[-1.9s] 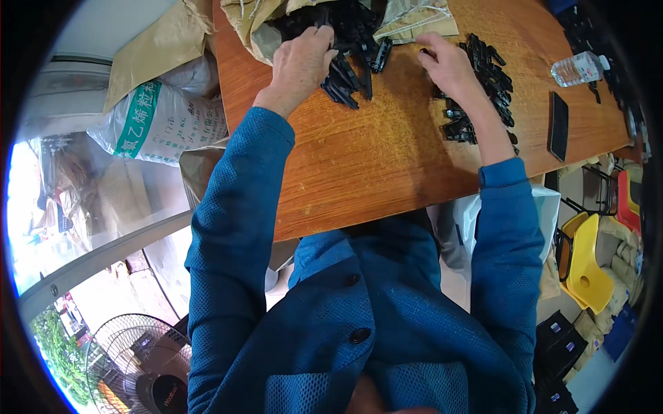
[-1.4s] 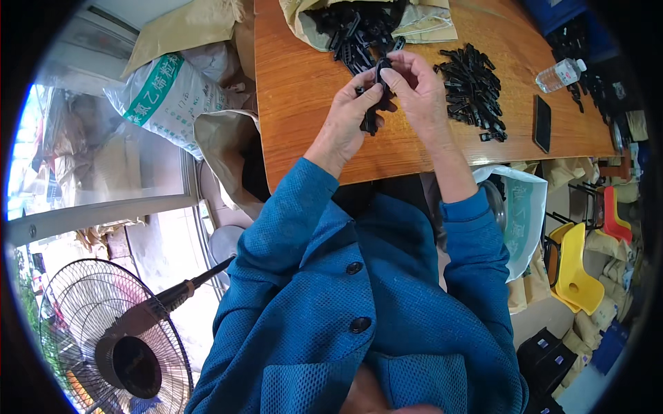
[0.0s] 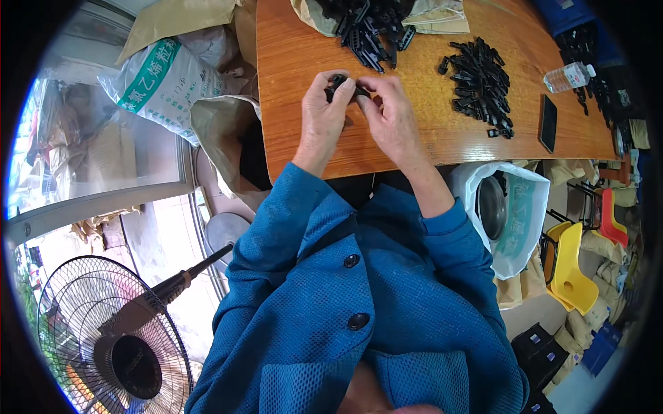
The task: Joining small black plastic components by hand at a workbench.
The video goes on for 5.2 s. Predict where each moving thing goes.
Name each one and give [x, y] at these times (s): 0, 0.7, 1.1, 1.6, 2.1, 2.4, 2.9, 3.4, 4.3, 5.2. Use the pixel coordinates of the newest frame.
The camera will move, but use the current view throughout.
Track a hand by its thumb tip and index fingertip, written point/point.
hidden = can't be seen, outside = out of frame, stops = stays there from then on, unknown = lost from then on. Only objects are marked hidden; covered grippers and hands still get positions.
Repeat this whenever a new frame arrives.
long black plastic clip base: [344, 89] [230, 115] hidden hidden hidden hidden hidden hidden hidden hidden
small black plastic clip lever: [350, 89] [232, 116] hidden hidden hidden hidden hidden hidden hidden hidden
long black plastic clip base: hidden hidden [371, 58] [346, 70] [340, 89] [341, 93] [354, 69] [344, 29] [340, 77] [348, 96]
small black plastic clip lever: [443, 65] [443, 65] [447, 65] [379, 67] [341, 91] [342, 95] [362, 66] hidden hidden hidden
long black plastic clip base: hidden hidden hidden hidden hidden hidden hidden [352, 26] [359, 57] [360, 76]
small black plastic clip lever: hidden hidden hidden hidden hidden hidden hidden [460, 70] [372, 61] [371, 79]
left hand: [350, 82]/[348, 77] [236, 105]/[233, 96] [375, 60]/[367, 47] [360, 81]/[343, 62] [343, 104]/[332, 74] [345, 93]/[340, 82] [366, 57]/[366, 52] [360, 23]/[349, 20] [365, 82]/[355, 56] [372, 70]/[367, 66]
right hand: [358, 97]/[364, 85] [378, 69]/[388, 40] [461, 60]/[450, 49] [386, 75]/[377, 70] [352, 95]/[345, 93] [349, 104]/[355, 101] [361, 75]/[364, 81] [459, 72]/[460, 57] [370, 72]/[378, 68] [368, 88]/[382, 77]

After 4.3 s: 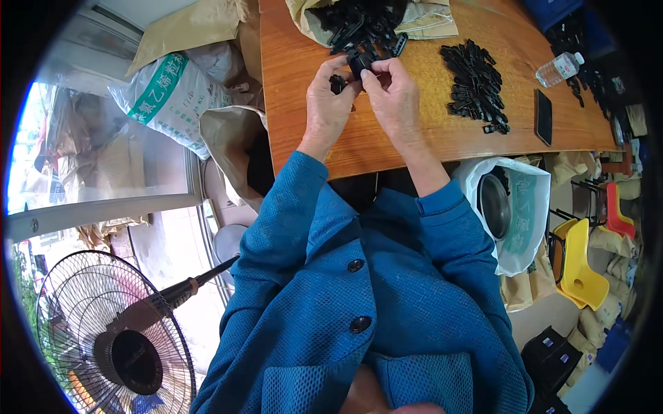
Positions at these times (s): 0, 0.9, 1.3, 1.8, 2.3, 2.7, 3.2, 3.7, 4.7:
long black plastic clip base: [338, 84] [347, 101] [337, 96] [325, 101] [333, 113] stops
long black plastic clip base: [354, 64] [357, 82] [351, 78] [329, 98] [311, 97] stops
small black plastic clip lever: [365, 65] [365, 82] [360, 71] hidden hidden hidden hidden hidden hidden
long black plastic clip base: hidden hidden hidden hidden [352, 58] [344, 64] [348, 91] [356, 100] [351, 97]
small black plastic clip lever: hidden hidden hidden hidden hidden [414, 55] [414, 50] [381, 93] [356, 98]
left hand: [360, 85]/[350, 62] [366, 74]/[362, 71] [355, 62]/[356, 60] [342, 85]/[338, 75] [350, 57]/[352, 46] [339, 67]/[338, 57] [340, 91]/[335, 80] [352, 103]/[353, 93] [345, 90]/[345, 85]
right hand: [364, 75]/[371, 71] [363, 91]/[376, 80] [356, 79]/[359, 83] [431, 63]/[440, 54] [460, 64]/[464, 60] [456, 66]/[458, 60] [423, 60]/[416, 49] [378, 104]/[381, 81] [360, 105]/[364, 92]

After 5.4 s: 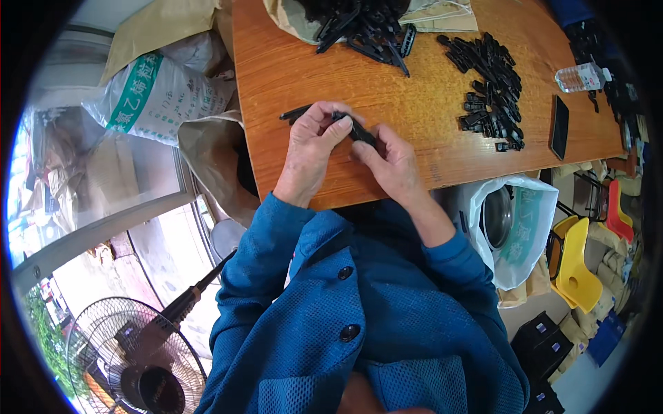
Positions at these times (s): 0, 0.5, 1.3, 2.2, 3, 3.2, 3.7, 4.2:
long black plastic clip base: hidden [366, 42] [360, 98] [356, 105] [372, 86] [375, 79] [351, 95] [351, 95]
small black plastic clip lever: hidden [455, 58] [366, 107] [358, 111] [378, 82] [381, 73] hidden hidden
long black plastic clip base: hidden hidden hidden hidden hidden hidden [337, 20] [352, 56]
small black plastic clip lever: hidden hidden hidden hidden [442, 25] [442, 25] [444, 31] [405, 57]
left hand: [348, 120]/[350, 110] [374, 52]/[366, 42] [358, 111]/[353, 97] [351, 104]/[355, 95] [373, 72]/[377, 68] [375, 64]/[382, 60] [344, 47]/[338, 39] [352, 68]/[347, 45]
right hand: [358, 147]/[362, 145] [463, 65]/[467, 59] [374, 119]/[378, 106] [368, 124]/[379, 106] [378, 95]/[382, 109] [384, 93]/[389, 104] [447, 38]/[450, 29] [407, 65]/[396, 46]

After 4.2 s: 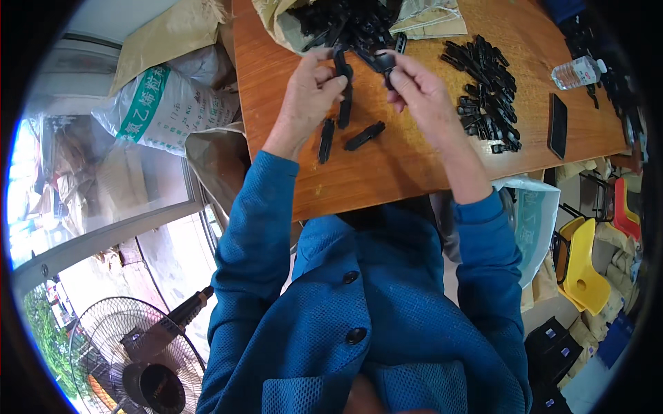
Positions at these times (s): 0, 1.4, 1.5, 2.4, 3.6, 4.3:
long black plastic clip base: [341, 68] [346, 123] [279, 126] hidden hidden hidden
small black plastic clip lever: [385, 65] [348, 132] [278, 137] hidden hidden hidden
long black plastic clip base: hidden hidden hidden hidden [365, 71] [335, 153]
small black plastic clip lever: hidden hidden hidden hidden [437, 79] [339, 162]
left hand: [341, 79]/[336, 58] [337, 119]/[345, 114] [275, 118]/[286, 114] [204, 202]/[211, 192] [362, 85]/[357, 74] [344, 162]/[339, 138]
right hand: [391, 73]/[381, 55] [350, 147]/[354, 131] [358, 156]/[356, 113] [219, 224]/[207, 198] [436, 77]/[435, 65] [356, 171]/[355, 169]

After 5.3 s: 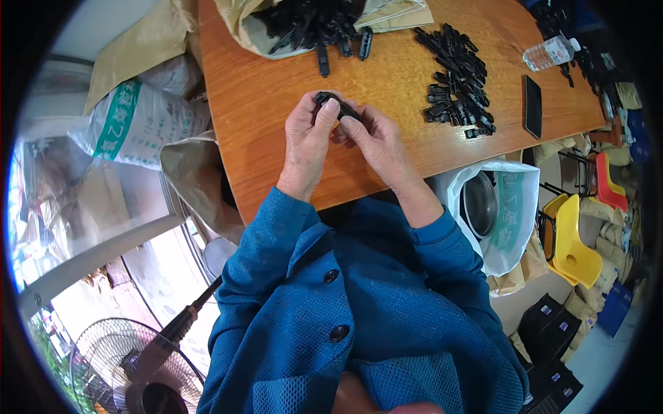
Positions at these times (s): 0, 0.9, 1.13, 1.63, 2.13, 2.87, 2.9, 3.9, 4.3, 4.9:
long black plastic clip base: [338, 107] [313, 73] [303, 105] [306, 150] [306, 143] [262, 107] stops
long black plastic clip base: [323, 59] [326, 75] [322, 100] [318, 125] [324, 112] hidden hidden [343, 101] stops
small black plastic clip lever: hidden [413, 43] [343, 96] [319, 145] [328, 123] hidden hidden hidden hidden hidden
long black plastic clip base: [366, 43] [366, 43] [366, 43] [366, 43] [366, 43] [366, 43] [366, 43] [336, 105] [332, 156] [328, 144]
small black plastic clip lever: hidden hidden hidden hidden hidden [434, 36] [435, 36] [337, 124] [330, 181] [328, 154]
left hand: [334, 101]/[342, 98] [328, 82]/[311, 72] [332, 113]/[313, 99] [326, 162]/[310, 129] [320, 121]/[320, 111] [341, 76]/[344, 60] [352, 69]/[353, 55] [350, 140]/[341, 111] [326, 175]/[335, 164] [322, 149]/[325, 143]
right hand: [343, 119]/[338, 112] [413, 51]/[414, 44] [351, 103]/[342, 93] [327, 153]/[323, 143] [334, 131]/[342, 125] [429, 41]/[437, 35] [433, 40]/[441, 35] [355, 130]/[354, 121] [343, 184]/[335, 179] [329, 164]/[331, 162]

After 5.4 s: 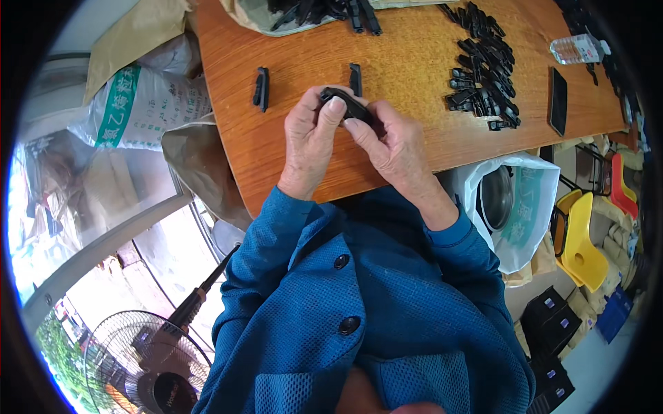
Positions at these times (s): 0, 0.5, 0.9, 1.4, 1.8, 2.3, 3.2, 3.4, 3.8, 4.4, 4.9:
long black plastic clip base: [355, 80] [355, 80] [306, 98] [296, 70] stops
long black plastic clip base: [349, 107] [382, 120] [367, 123] [345, 129] stops
small black plastic clip lever: [353, 109] [389, 114] hidden hidden hidden hidden hidden hidden hidden hidden hidden
long black plastic clip base: hidden hidden hidden [357, 17] [362, 51] [340, 100] [360, 105] [354, 104] [366, 96] [374, 101] [374, 101]
small black plastic clip lever: hidden hidden hidden [474, 77] [483, 68] [354, 125] [364, 122] [361, 115] [376, 97] hidden hidden
long black plastic clip base: hidden hidden hidden hidden [422, 54] [422, 54] [422, 54] [422, 54] [422, 54] [415, 51] [390, 74]
small black plastic clip lever: hidden hidden hidden hidden [435, 77] [435, 77] [435, 77] [435, 77] [435, 77] [424, 78] [412, 79]
left hand: [340, 99]/[348, 94] [373, 96]/[373, 80] [356, 115]/[347, 112] [361, 25]/[342, 11] [355, 39]/[341, 38] [329, 100]/[314, 104] [356, 117]/[357, 100] [351, 108]/[355, 95] [364, 84]/[366, 69] [413, 49]/[409, 35] [381, 81]/[379, 63]
right hand: [348, 121]/[361, 121] [408, 122]/[415, 106] [477, 100]/[466, 84] [475, 85]/[473, 71] [474, 75]/[480, 61] [353, 133]/[354, 122] [360, 140]/[360, 126] [355, 129]/[356, 126] [368, 111]/[374, 107] [439, 73]/[437, 50] [428, 87]/[419, 84]

